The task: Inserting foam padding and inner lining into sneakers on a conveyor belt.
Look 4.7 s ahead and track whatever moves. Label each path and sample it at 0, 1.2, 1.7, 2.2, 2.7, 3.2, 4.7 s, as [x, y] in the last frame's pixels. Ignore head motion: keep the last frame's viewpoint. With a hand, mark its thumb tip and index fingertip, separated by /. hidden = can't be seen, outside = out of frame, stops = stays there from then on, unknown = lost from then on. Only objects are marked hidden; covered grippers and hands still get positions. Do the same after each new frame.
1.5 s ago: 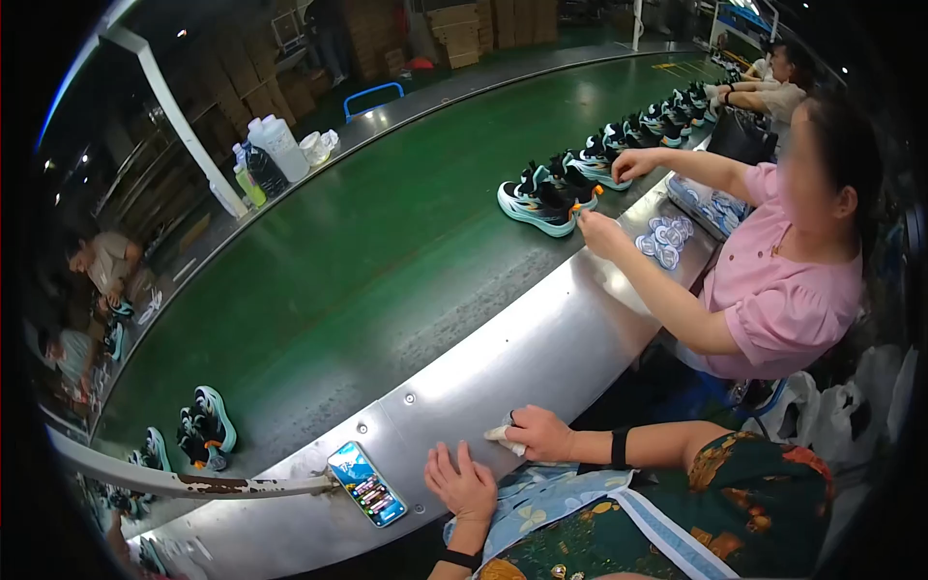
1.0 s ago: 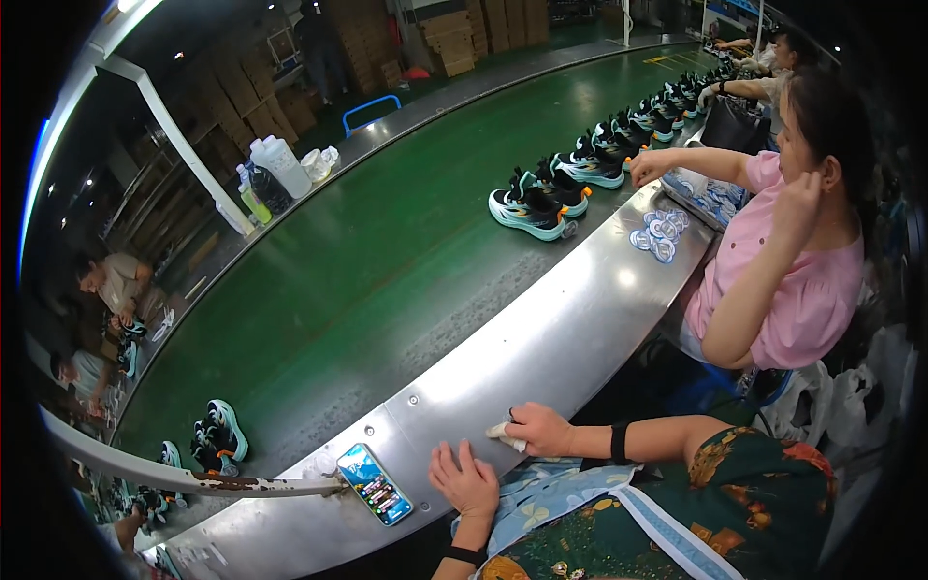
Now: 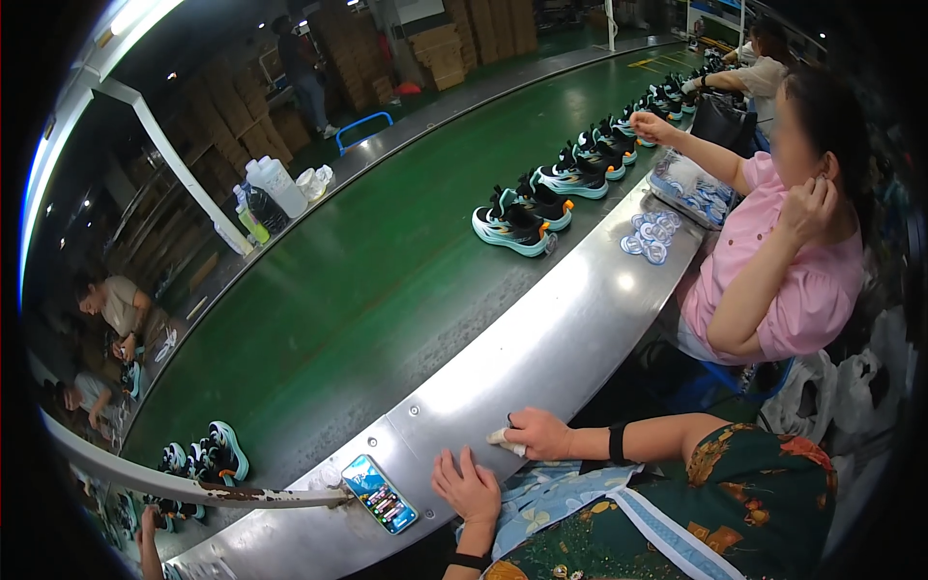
black and mint sneaker: [512, 228] [512, 228] [512, 228] [496, 243] [443, 423] [451, 430] [451, 430]
black and mint sneaker: [539, 204] [539, 204] [539, 204] [517, 219] [491, 404] [514, 432] [522, 440]
right hand: [513, 446]/[506, 440] [512, 450]/[502, 444] [512, 316]/[503, 304] [516, 266]/[504, 251] [503, 482]/[486, 460] [524, 396]/[498, 382] [519, 438]/[488, 438]

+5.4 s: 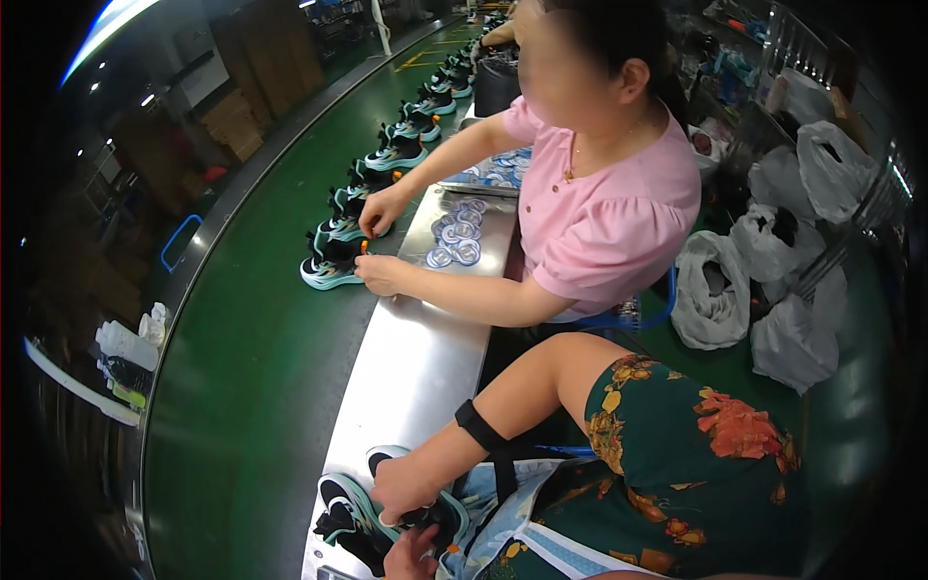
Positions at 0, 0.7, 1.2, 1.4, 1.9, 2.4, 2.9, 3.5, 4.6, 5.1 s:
black and mint sneaker: [352, 522] [352, 522] [352, 522] [352, 522] [352, 522] [352, 522] [352, 522] [352, 522] [352, 522] [377, 529]
black and mint sneaker: [420, 505] [417, 498] [420, 491] [421, 489] [422, 486] [426, 491] [419, 484] [424, 484] [420, 487] [408, 418]
left hand: [408, 533]/[422, 524] [424, 518]/[436, 524] [430, 510]/[439, 508] [432, 508]/[442, 506] [431, 506]/[440, 504] [436, 511]/[442, 514] [426, 503]/[450, 500] [429, 502]/[451, 501] [425, 522]/[448, 510] [369, 544]/[361, 536]
right hand: [422, 507]/[405, 511] [419, 514]/[399, 514] [413, 491]/[404, 485] [417, 495]/[407, 487] [419, 495]/[404, 488] [425, 500]/[414, 494] [430, 482]/[404, 479] [430, 500]/[411, 493] [448, 487]/[402, 491] [397, 510]/[355, 504]

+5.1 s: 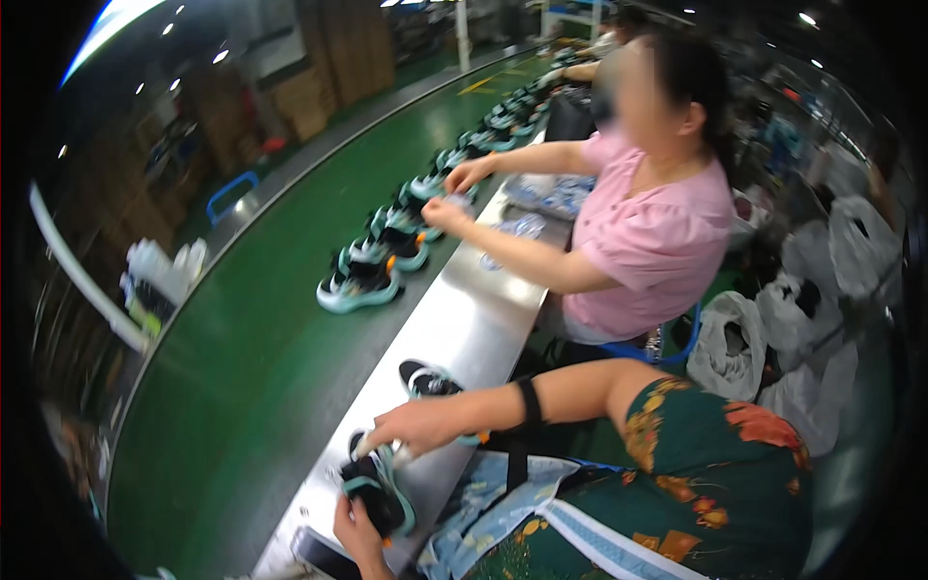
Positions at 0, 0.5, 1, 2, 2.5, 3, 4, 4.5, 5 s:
black and mint sneaker: [376, 486] [404, 478] [408, 481] [418, 486] [392, 476] [387, 485] [391, 488] [368, 476] [224, 444]
black and mint sneaker: [438, 391] [438, 391] [438, 391] [438, 391] [438, 391] [438, 391] [438, 391] [411, 446] [247, 418]
left hand: [359, 502]/[352, 493] [367, 487]/[371, 481] [390, 498]/[404, 501] [411, 504]/[426, 501] [416, 503]/[430, 501] [422, 505]/[437, 504] [424, 513]/[439, 506] [449, 515]/[437, 475] [258, 436]/[253, 431]
right hand: [406, 468]/[366, 453] [406, 489]/[383, 483] [406, 486]/[386, 482] [413, 488]/[387, 487] [412, 485]/[397, 473] [413, 498]/[400, 481] [416, 443]/[391, 430] [425, 422]/[407, 409] [436, 364]/[426, 351]

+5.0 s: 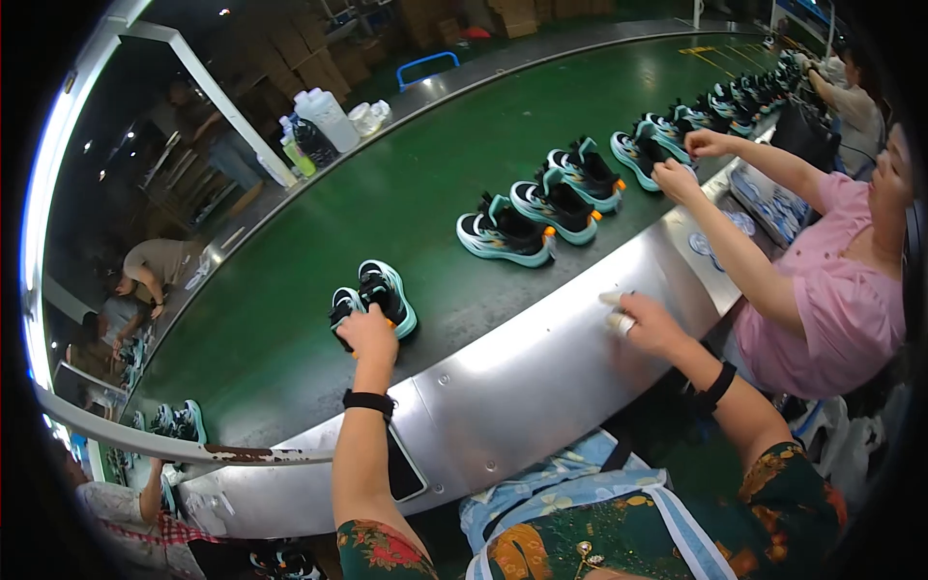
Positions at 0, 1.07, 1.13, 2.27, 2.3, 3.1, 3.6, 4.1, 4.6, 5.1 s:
black and mint sneaker: [349, 316] [293, 349] stops
black and mint sneaker: [386, 296] [347, 303] stops
black and mint sneaker: [505, 235] [475, 394] stops
black and mint sneaker: [554, 207] [544, 389] [542, 402] [552, 402] [552, 404] [570, 407] [572, 413] [562, 406] [551, 408] [565, 403]
left hand: [387, 316]/[383, 309] [473, 455]/[479, 438] [462, 458]/[467, 439] [507, 411]/[517, 402] [506, 410]/[516, 401] [506, 429]/[513, 435] [540, 418]/[546, 432] [546, 428]/[558, 440] [546, 429]/[556, 443] [559, 425]/[572, 437]
right hand: [611, 320]/[606, 302] [548, 456]/[549, 433] [550, 470]/[543, 448] [555, 413]/[531, 400] [554, 412]/[530, 399] [562, 423]/[543, 408] [564, 425]/[533, 407] [557, 417]/[556, 399] [559, 412]/[558, 396] [567, 413]/[557, 391]

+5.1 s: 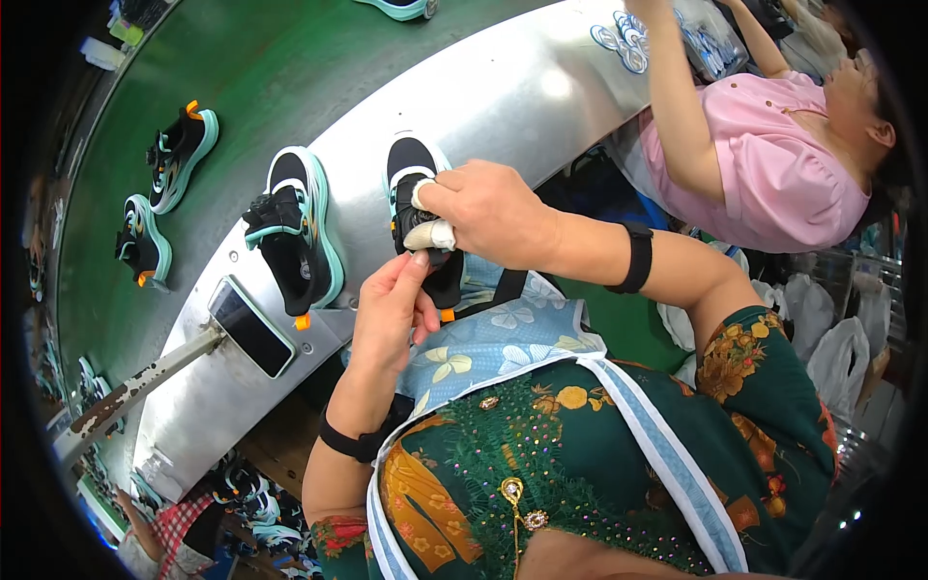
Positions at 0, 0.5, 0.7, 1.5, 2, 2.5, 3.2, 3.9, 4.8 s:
black and mint sneaker: [294, 233] [294, 233] [294, 233] [294, 233] [350, 233] [380, 241] [371, 250] [382, 242] [370, 259]
black and mint sneaker: [423, 220] [439, 215] [441, 212] [452, 209] [496, 135] stops
left hand: [421, 251]/[442, 265] [432, 246]/[452, 261] [439, 243]/[460, 252] [420, 275]/[442, 270] [316, 249]/[312, 238] [339, 249]/[344, 241] [356, 268]/[378, 275] [402, 261]/[413, 276] [391, 280]/[408, 291]
right hand: [428, 234]/[411, 204] [447, 227]/[434, 197] [439, 226]/[428, 202] [477, 242]/[444, 177] [452, 219]/[411, 161] [392, 256]/[357, 244] [381, 251]/[374, 227] [385, 255]/[378, 225] [379, 264]/[371, 237]

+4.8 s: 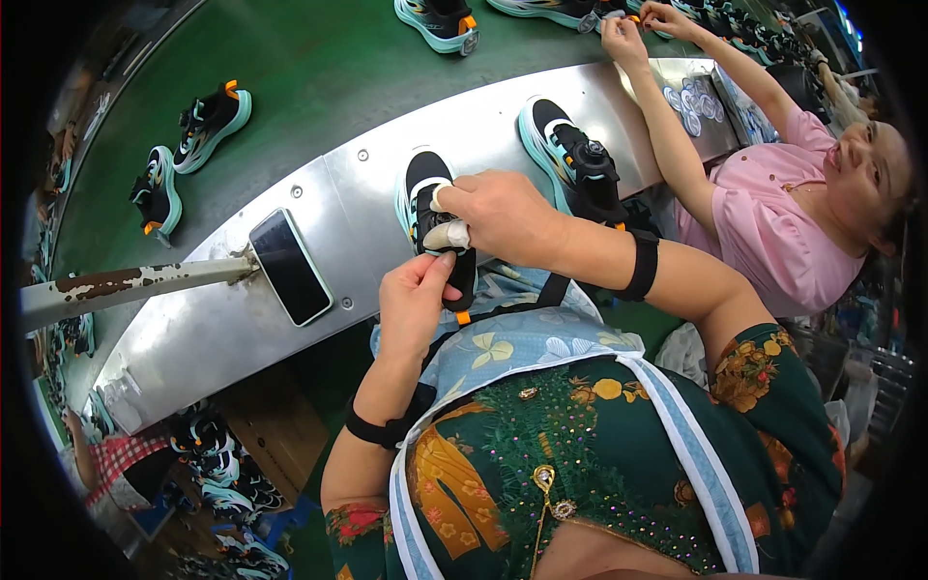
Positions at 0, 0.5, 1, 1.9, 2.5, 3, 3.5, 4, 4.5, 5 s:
black and mint sneaker: [435, 229] [439, 228] [446, 223] [447, 214] [362, 186] [243, 94] [240, 119] stops
black and mint sneaker: [573, 159] [573, 159] [573, 159] [573, 159] [461, 153] [286, 65] [281, 74] stops
black and mint sneaker: [436, 20] [436, 20] [436, 20] [436, 20] [436, 20] [436, 20] [452, 39] [396, 123] [350, 205] [350, 205]
black and mint sneaker: [544, 7] [544, 7] [544, 7] [544, 7] [544, 7] [544, 7] [499, 22] [457, 160] [431, 210] [488, 211]
left hand: [450, 254]/[460, 270] [450, 253]/[460, 265] [455, 252]/[463, 270] [486, 298]/[470, 253] [447, 214]/[428, 195] [285, 70]/[266, 68] [528, 30]/[526, 7] [449, 199]/[454, 179] [468, 277]/[462, 255] [495, 261]/[490, 261]
right hand: [443, 235]/[443, 209] [457, 233]/[435, 207] [450, 236]/[436, 221] [607, 109]/[601, 98] [540, 187]/[530, 173] [570, 176]/[557, 151] [569, 186]/[558, 161] [573, 177]/[563, 159] [516, 188]/[492, 146] [522, 229]/[475, 205]

